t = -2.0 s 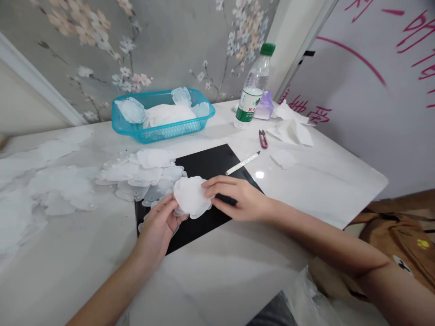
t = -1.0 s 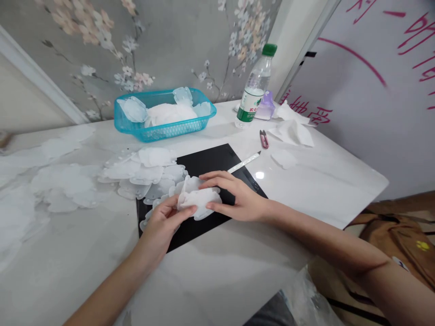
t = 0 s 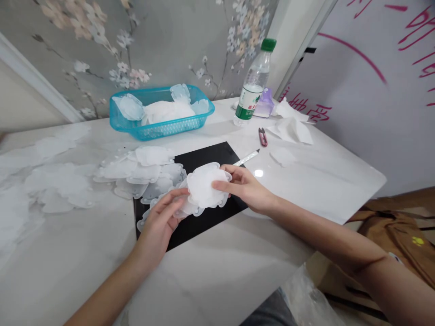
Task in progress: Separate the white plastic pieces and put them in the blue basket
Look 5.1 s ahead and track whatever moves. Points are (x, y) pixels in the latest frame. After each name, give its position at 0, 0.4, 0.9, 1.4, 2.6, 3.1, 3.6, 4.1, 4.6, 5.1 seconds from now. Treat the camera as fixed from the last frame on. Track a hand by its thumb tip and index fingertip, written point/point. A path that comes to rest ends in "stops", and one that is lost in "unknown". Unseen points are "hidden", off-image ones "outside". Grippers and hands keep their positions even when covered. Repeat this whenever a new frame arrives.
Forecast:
stack of white plastic pieces: (206, 186) (204, 194) (203, 196) (203, 196) (219, 151) (203, 201) (214, 200) (232, 179) (229, 178) (224, 183)
thin bunch of translucent plastic pieces: hidden hidden hidden hidden (195, 196) (180, 194) (184, 195) (189, 198) stops
left hand: (184, 196)/(189, 192) (192, 202)/(190, 202) (187, 198)/(186, 202) (186, 196)/(184, 205) (192, 204)/(183, 180) (192, 208)/(177, 176) (188, 207)/(186, 181) (178, 199)/(185, 181) (173, 194)/(181, 185) (179, 196)/(183, 190)
right hand: (213, 186)/(221, 185) (210, 197)/(220, 192) (214, 186)/(214, 188) (216, 187)/(215, 187) (225, 151)/(231, 148) (203, 183)/(205, 181) (219, 193)/(212, 187) (236, 171)/(236, 171) (235, 170)/(231, 169) (232, 173)/(224, 171)

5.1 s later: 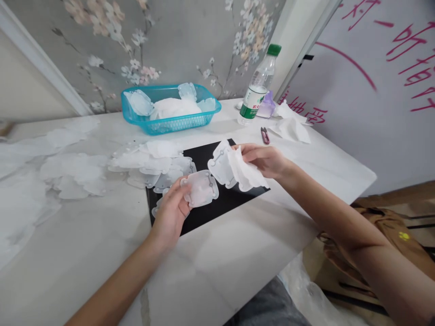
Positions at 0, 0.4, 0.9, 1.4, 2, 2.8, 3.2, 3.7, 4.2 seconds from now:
stack of white plastic pieces: (237, 168) (235, 156) (237, 154) (205, 201) (132, 53) (152, 94) stops
thin bunch of translucent plastic pieces: (200, 188) (197, 208) (198, 210) (167, 200) (167, 200) (167, 200) (167, 200) (167, 200) hidden
white pen: (255, 151) (255, 151) (255, 151) (255, 151) (255, 151) (233, 159) (230, 144) (230, 152) (229, 150)
left hand: (193, 182)/(195, 178) (213, 199)/(188, 211) (213, 198)/(192, 204) (193, 191)/(196, 191) (194, 200)/(203, 205) (195, 198)/(204, 203) (201, 204)/(208, 207) (186, 206)/(192, 201) (175, 207)/(188, 201)
right hand: (243, 161)/(235, 160) (241, 155)/(242, 155) (243, 156)/(246, 158) (209, 195)/(213, 189) (163, 76)/(169, 73) (243, 161)/(221, 152) (234, 154)/(223, 156) (232, 160)/(226, 161) (232, 159)/(226, 161)

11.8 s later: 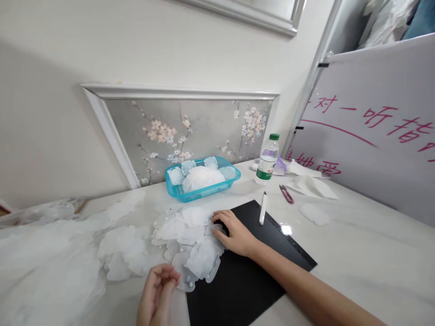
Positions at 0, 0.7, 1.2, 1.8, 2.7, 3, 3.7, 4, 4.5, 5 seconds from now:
single translucent plastic piece: hidden (224, 234) (232, 234) (233, 235) (244, 241) (244, 242) (245, 242) (245, 241) (242, 241) (238, 241)
right hand: (215, 231)/(212, 224) (226, 222)/(228, 224) (235, 220)/(235, 220) (238, 227)/(236, 220) (239, 224)/(240, 225) (240, 224)/(241, 226) (245, 227)/(243, 226) (246, 229)/(241, 225) (240, 228)/(239, 222) (243, 226)/(239, 222)

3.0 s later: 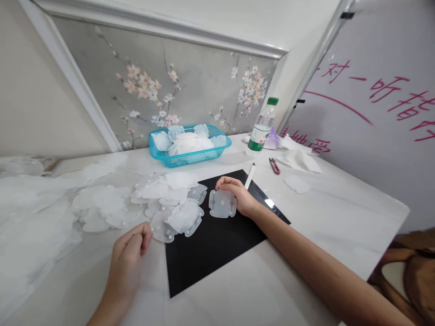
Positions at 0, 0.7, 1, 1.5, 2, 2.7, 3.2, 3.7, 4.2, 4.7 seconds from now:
right hand: (220, 187)/(221, 189) (224, 190)/(222, 190) (225, 192)/(221, 189) (220, 191)/(220, 186) (223, 189)/(219, 186) (221, 190)/(220, 184) (219, 191)/(220, 186) (215, 196)/(216, 191) (214, 199)/(213, 195) (214, 200)/(213, 196)

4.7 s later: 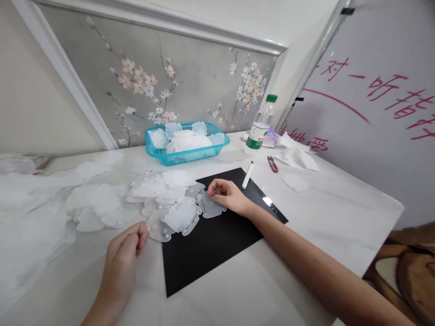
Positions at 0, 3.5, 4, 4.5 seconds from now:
thin bunch of translucent plastic pieces: (181, 216) (212, 196) (216, 194) (216, 195)
right hand: (212, 199)/(210, 195) (216, 200)/(220, 187) (219, 197)/(222, 189) (221, 191)/(221, 182)

